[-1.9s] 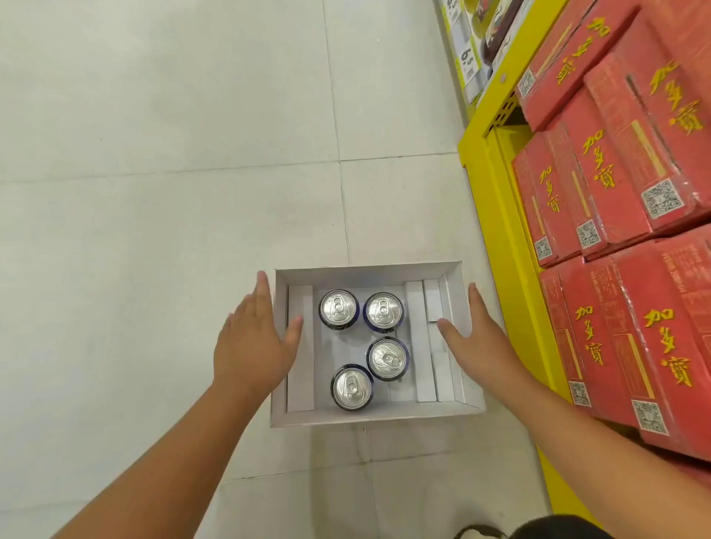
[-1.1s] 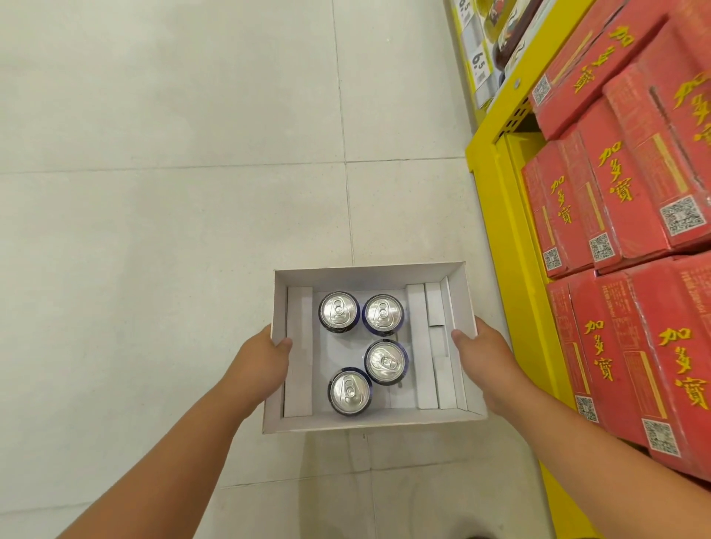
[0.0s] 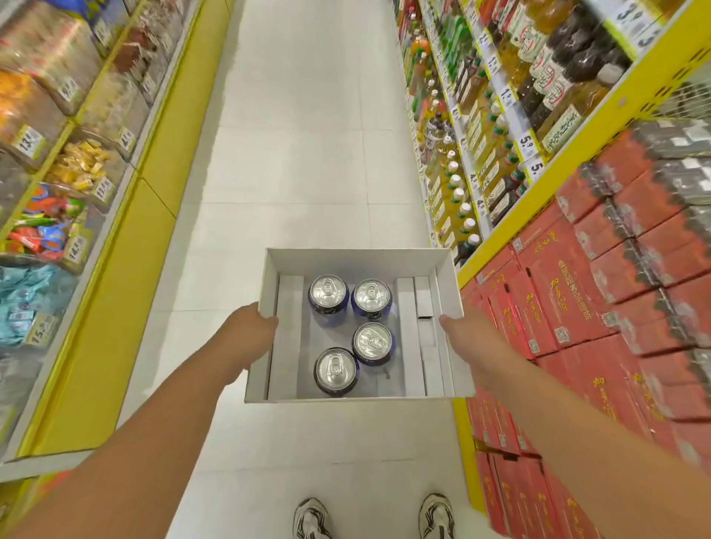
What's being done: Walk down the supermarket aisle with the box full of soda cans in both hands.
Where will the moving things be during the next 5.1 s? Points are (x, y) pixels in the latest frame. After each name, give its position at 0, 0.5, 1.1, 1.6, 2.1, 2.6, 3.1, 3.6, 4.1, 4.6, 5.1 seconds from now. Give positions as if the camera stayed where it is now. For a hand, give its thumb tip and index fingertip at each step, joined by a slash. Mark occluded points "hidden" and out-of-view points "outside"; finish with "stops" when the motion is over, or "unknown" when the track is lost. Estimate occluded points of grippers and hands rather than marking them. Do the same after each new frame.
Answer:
white cardboard box: (359, 326) (346, 222) (350, 54) outside outside outside outside outside outside outside outside
blue Pepsi can: (329, 297) (315, 193) (325, 33) outside outside outside outside outside outside outside outside
blue Pepsi can: (371, 300) (360, 199) (359, 40) outside outside outside outside outside outside outside outside
blue Pepsi can: (336, 371) (321, 258) (333, 74) outside outside outside outside outside outside outside outside
blue Pepsi can: (373, 343) (361, 239) (363, 63) outside outside outside outside outside outside outside outside
left hand: (274, 314)/(281, 317) (258, 206)/(264, 214) (281, 45)/(285, 57) outside outside outside outside outside outside outside outside
right hand: (448, 315)/(456, 304) (436, 216)/(438, 216) (418, 49)/(415, 54) outside outside outside outside outside outside outside outside

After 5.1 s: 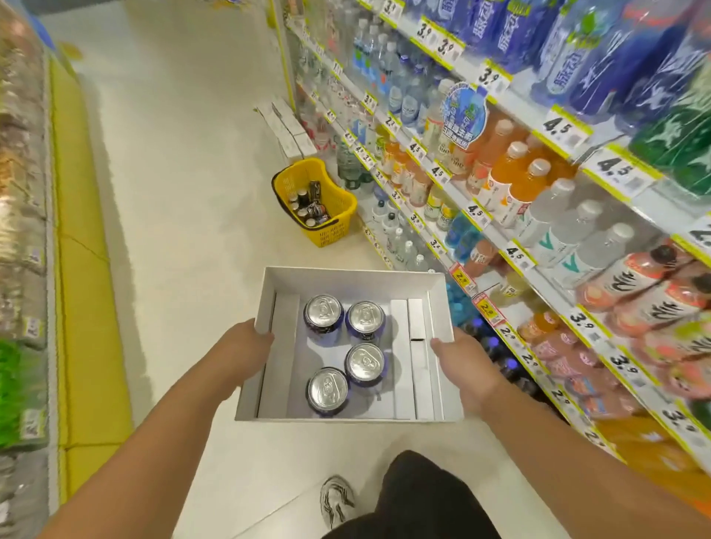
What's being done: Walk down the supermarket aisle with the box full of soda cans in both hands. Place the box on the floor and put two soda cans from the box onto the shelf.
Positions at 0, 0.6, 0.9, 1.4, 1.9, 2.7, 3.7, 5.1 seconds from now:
white cardboard box: (352, 346) (350, 243) (347, 234) (349, 277) (376, 313) (383, 321) stops
blue Pepsi can: (323, 316) (342, 216) (348, 210) (356, 257) (381, 297) (387, 306) (388, 307) (475, 73)
blue Pepsi can: (366, 321) (367, 227) (365, 223) (366, 271) (388, 310) (394, 318) (394, 318) (512, 108)
blue Pepsi can: (328, 391) (325, 263) (324, 244) (331, 282) (360, 315) (368, 322) (368, 322) hidden
blue Pepsi can: (366, 366) (356, 254) (349, 242) (351, 285) (375, 320) (381, 327) (380, 328) hidden
left hand: (271, 330)/(275, 335) (305, 213)/(309, 220) (322, 200)/(325, 206) (336, 246)/(337, 249) (366, 286)/(367, 288) (374, 294)/(374, 296) (384, 316)/(391, 305) (477, 89)/(491, 57)
right hand: (435, 341)/(431, 325) (408, 255)/(409, 243) (392, 253)/(397, 241) (382, 298)/(389, 293) (396, 334)/(402, 331) (402, 338)/(406, 336) (386, 317)/(399, 318) (496, 102)/(531, 88)

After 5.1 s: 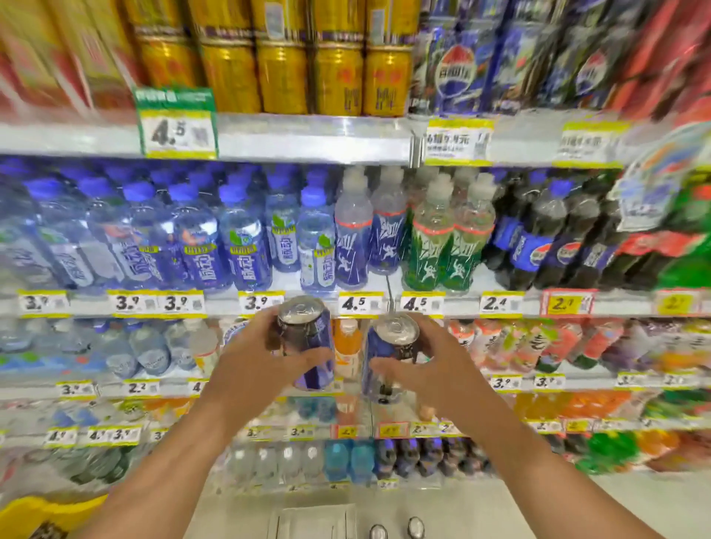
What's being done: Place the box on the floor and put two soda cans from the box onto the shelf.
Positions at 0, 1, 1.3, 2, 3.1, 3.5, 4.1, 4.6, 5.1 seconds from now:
blue Pepsi can: (307, 345) (396, 116) (464, 46) (445, 70) (444, 77) (436, 79) stops
blue Pepsi can: (391, 358) (506, 126) (561, 52) (505, 70) (494, 80) stops
left hand: (327, 357)/(306, 321) (426, 96)/(405, 74) (510, 18)/outside (499, 43)/(449, 43) (480, 83)/(443, 80) (470, 85)/(423, 86) (472, 91)/(420, 93) (452, 177)/(408, 138) (358, 315)/(328, 266)
right hand: (373, 364)/(382, 329) (512, 85)/(503, 69) (583, 5)/outside (525, 10)/(515, 26) (500, 77)/(513, 63) (490, 78)/(517, 74) (505, 77)/(519, 72) (485, 180)/(485, 131) (395, 326)/(399, 281)

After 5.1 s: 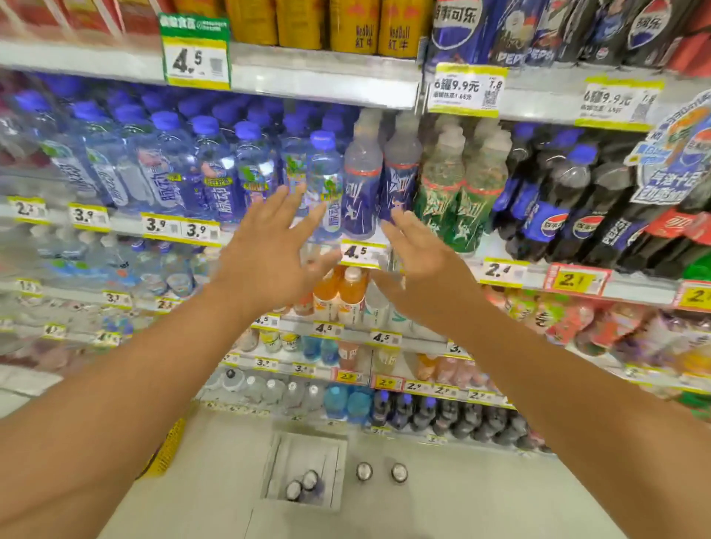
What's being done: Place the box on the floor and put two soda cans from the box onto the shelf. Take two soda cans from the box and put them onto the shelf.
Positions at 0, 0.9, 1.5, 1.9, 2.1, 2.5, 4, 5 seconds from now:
blue Pepsi can: (294, 490) (294, 490) (294, 490) (294, 490) (294, 490) (295, 490) (282, 368) outside
blue Pepsi can: (311, 481) (311, 481) (311, 481) (311, 481) (311, 481) (309, 483) (335, 369) (632, 11)
left hand: (338, 252)/(321, 206) (302, 398)/(290, 365) (295, 476)/(284, 447) (303, 484)/(292, 458) (305, 491)/(293, 462) (304, 501)/(289, 478) (299, 381)/(286, 349) outside
right hand: (374, 269)/(389, 229) (323, 387)/(326, 360) (308, 466)/(308, 441) (303, 484)/(299, 460) (305, 486)/(300, 460) (310, 497)/(306, 464) (323, 393)/(336, 353) (611, 6)/outside

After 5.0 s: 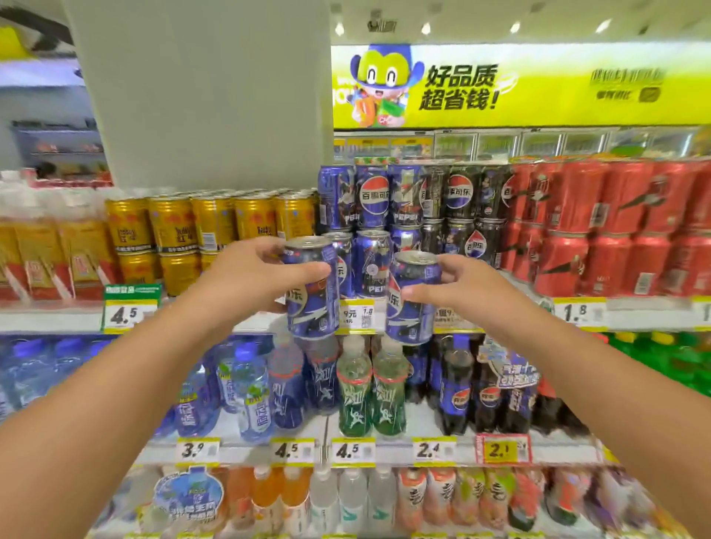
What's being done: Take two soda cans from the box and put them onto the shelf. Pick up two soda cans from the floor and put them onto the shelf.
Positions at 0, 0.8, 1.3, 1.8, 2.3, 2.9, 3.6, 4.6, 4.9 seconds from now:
blue Pepsi can: (311, 288) (339, 193) (339, 200) stops
blue Pepsi can: (412, 298) (424, 251) (414, 259) (412, 263) (411, 262) (410, 262) (421, 274) stops
left hand: (329, 270)/(311, 256) (365, 169)/(331, 180) (363, 174)/(326, 188) (367, 177)/(327, 176) (363, 190)/(321, 183) (358, 202)/(319, 190) (346, 396)/(316, 339) outside outside
right hand: (401, 293)/(407, 273) (410, 243)/(414, 233) (398, 248)/(408, 242) (399, 253)/(407, 247) (404, 252)/(413, 247) (409, 254)/(435, 247) (410, 383)/(421, 332) outside outside

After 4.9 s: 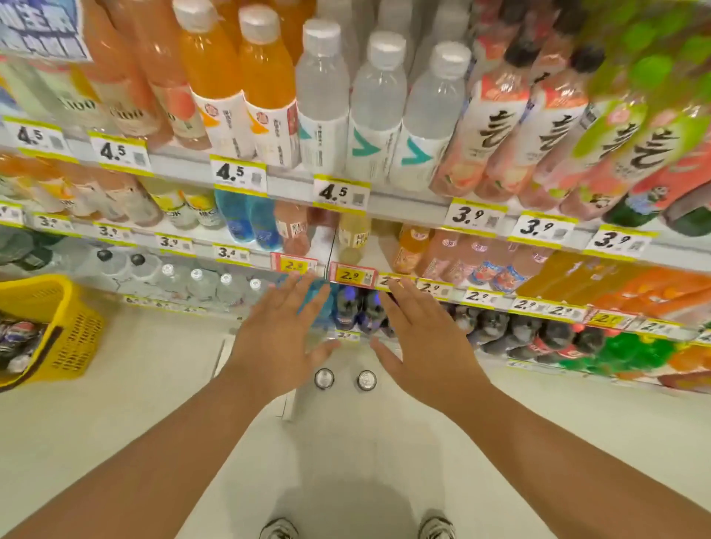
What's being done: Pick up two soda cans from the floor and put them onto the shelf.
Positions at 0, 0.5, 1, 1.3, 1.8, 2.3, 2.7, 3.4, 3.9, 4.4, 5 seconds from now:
blue Pepsi can with dark artwork: (324, 379) (324, 379) (324, 379) (324, 379) (322, 379) (328, 361) (354, 298) hidden hidden hidden hidden
blue Pepsi can: (366, 380) (366, 380) (366, 380) (366, 380) (367, 382) (381, 363) (474, 310) hidden hidden hidden hidden
left hand: (338, 337)/(325, 287) (343, 375)/(333, 345) (343, 388)/(334, 360) (341, 389)/(333, 362) (334, 390)/(325, 376) (344, 379)/(327, 356) (391, 327)/(369, 274) unknown
right hand: (375, 337)/(386, 293) (361, 373)/(369, 346) (354, 386)/(361, 358) (354, 394)/(361, 362) (357, 394)/(367, 374) (368, 377)/(380, 355) (443, 342)/(462, 284) unknown

